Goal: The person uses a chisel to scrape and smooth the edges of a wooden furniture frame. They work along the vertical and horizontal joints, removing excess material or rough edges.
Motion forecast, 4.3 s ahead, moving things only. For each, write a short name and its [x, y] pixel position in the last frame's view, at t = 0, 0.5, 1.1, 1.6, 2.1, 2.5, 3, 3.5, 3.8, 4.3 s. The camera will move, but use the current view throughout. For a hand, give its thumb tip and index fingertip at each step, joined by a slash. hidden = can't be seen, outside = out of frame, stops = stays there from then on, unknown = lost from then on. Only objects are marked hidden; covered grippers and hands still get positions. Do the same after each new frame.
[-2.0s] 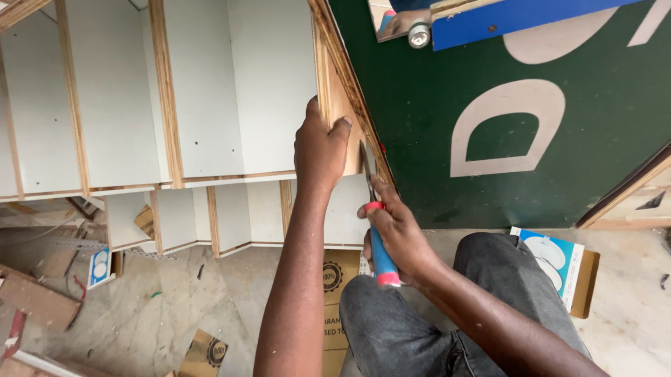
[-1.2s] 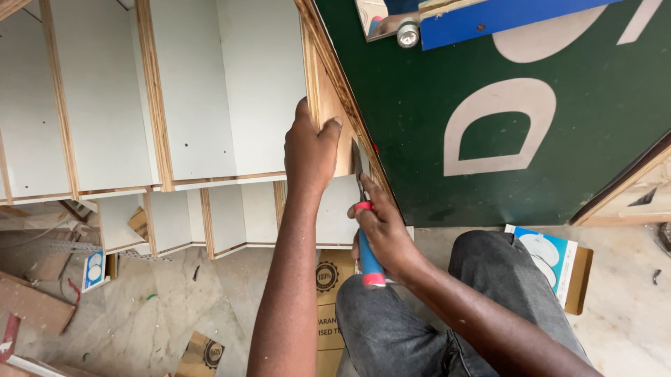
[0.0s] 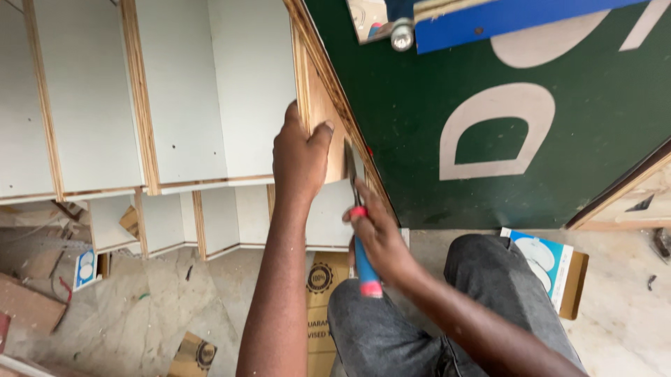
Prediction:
chisel with blue and red handle: [358, 207] [356, 202] [381, 237] [397, 220] [374, 166] [376, 160] [380, 165] [374, 180] [372, 173] [362, 123]
left hand: [327, 126]/[303, 102] [326, 130]/[302, 107] [317, 121]/[296, 109] [316, 219]/[324, 213] [349, 156]/[365, 156] [345, 151]/[364, 150] [353, 160]/[372, 158] [346, 165]/[358, 158] [344, 160]/[355, 156] [326, 124]/[351, 125]
right hand: [359, 224]/[361, 187] [357, 217]/[359, 179] [382, 249]/[381, 213] [405, 237]/[395, 203] [398, 197]/[377, 166] [395, 185]/[377, 155] [401, 184]/[376, 160] [394, 215]/[385, 183] [399, 211]/[389, 179] [398, 142]/[375, 119]

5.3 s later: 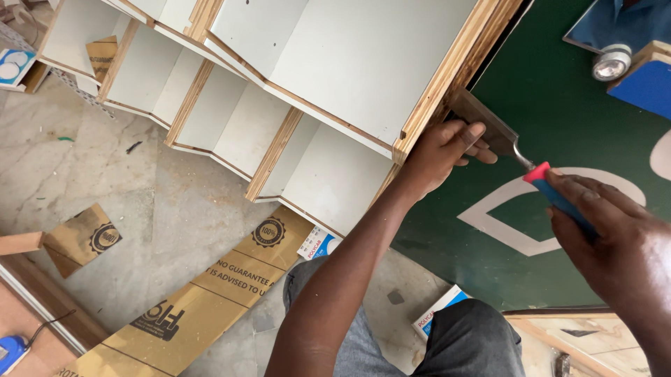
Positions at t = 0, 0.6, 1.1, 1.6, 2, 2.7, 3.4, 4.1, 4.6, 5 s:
chisel with blue and red handle: [524, 161] [517, 157] [516, 164] [517, 165] [511, 175] [486, 203] [425, 291] [389, 265] [356, 249] [361, 242]
left hand: [479, 128]/[484, 146] [471, 124]/[479, 139] [469, 133]/[479, 148] [468, 130]/[476, 146] [461, 141]/[471, 156] [445, 178]/[455, 184] [371, 214]/[365, 194] [374, 209]/[370, 191] [361, 246]/[351, 241] [368, 246]/[366, 232]
right hand: [552, 212]/[555, 173] [540, 202]/[546, 168] [542, 211]/[546, 177] [541, 212]/[545, 175] [541, 218]/[538, 184] [519, 245]/[516, 219] [438, 315]/[424, 319] [387, 275]/[380, 276] [345, 261]/[360, 246] [346, 254]/[361, 240]

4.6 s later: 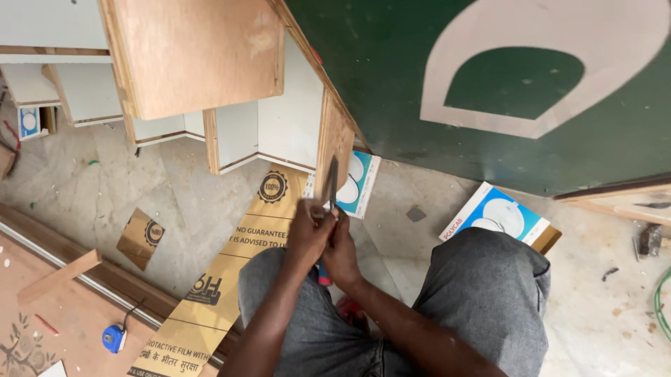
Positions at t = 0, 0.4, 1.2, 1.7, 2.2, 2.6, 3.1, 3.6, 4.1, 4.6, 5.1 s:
left hand: [330, 209]/[320, 205] [319, 217]/[323, 196] [327, 228]/[323, 204] [329, 247]/[320, 212] [308, 248]/[302, 221] [313, 249]/[313, 222] [318, 237]/[316, 213] [316, 242]/[309, 211] [307, 238]/[288, 208] [319, 238]/[307, 207] [328, 239]/[315, 208]
right hand: [323, 229]/[338, 204] [319, 222]/[338, 197] [322, 221]/[335, 190] [321, 229]/[339, 194] [319, 221]/[340, 189] [321, 222]/[338, 187] [326, 215]/[343, 184] [325, 217]/[338, 183] [325, 205]/[326, 185] [325, 205]/[327, 190] [331, 206]/[336, 182]

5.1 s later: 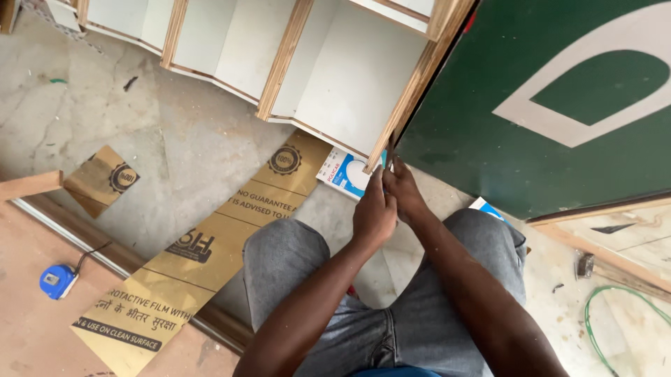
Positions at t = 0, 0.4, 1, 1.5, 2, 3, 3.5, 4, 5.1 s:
chisel with blue and red handle: [388, 170] [386, 171] [389, 173] [386, 168] [398, 184] [391, 184] [389, 188] [384, 188] [385, 184]
left hand: [389, 196]/[377, 168] [388, 192]/[376, 163] [379, 201]/[374, 174] [379, 194]/[374, 168] [392, 205]/[393, 177] [399, 150]/[380, 137] [401, 153]/[384, 144] [401, 153]/[384, 146] [392, 176]/[395, 190]
right hand: [382, 174]/[384, 156] [381, 172]/[384, 149] [380, 180]/[391, 154] [377, 175]/[386, 153] [390, 187]/[379, 188] [382, 199]/[394, 177] [380, 203]/[391, 179] [379, 197]/[386, 177] [382, 191]/[381, 179]

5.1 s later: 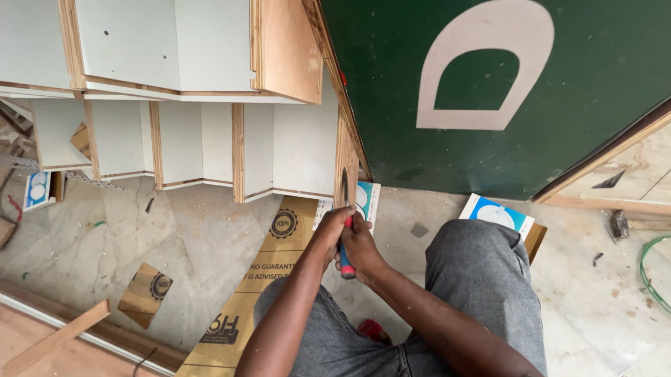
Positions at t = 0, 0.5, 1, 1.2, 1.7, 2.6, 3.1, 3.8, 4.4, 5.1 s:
left hand: [351, 206]/[361, 216] [348, 208]/[355, 215] [349, 205]/[356, 212] [349, 205]/[356, 211] [348, 206]/[355, 209] [353, 223]/[354, 223] [352, 221]/[354, 217] stops
right hand: [342, 223]/[342, 212] [343, 225]/[341, 210] [340, 222]/[341, 207] [342, 218]/[341, 207] [342, 223]/[344, 203] [352, 233]/[353, 217] [351, 228]/[353, 213] [347, 231]/[350, 214] [347, 231]/[349, 213] [347, 225]/[351, 208]

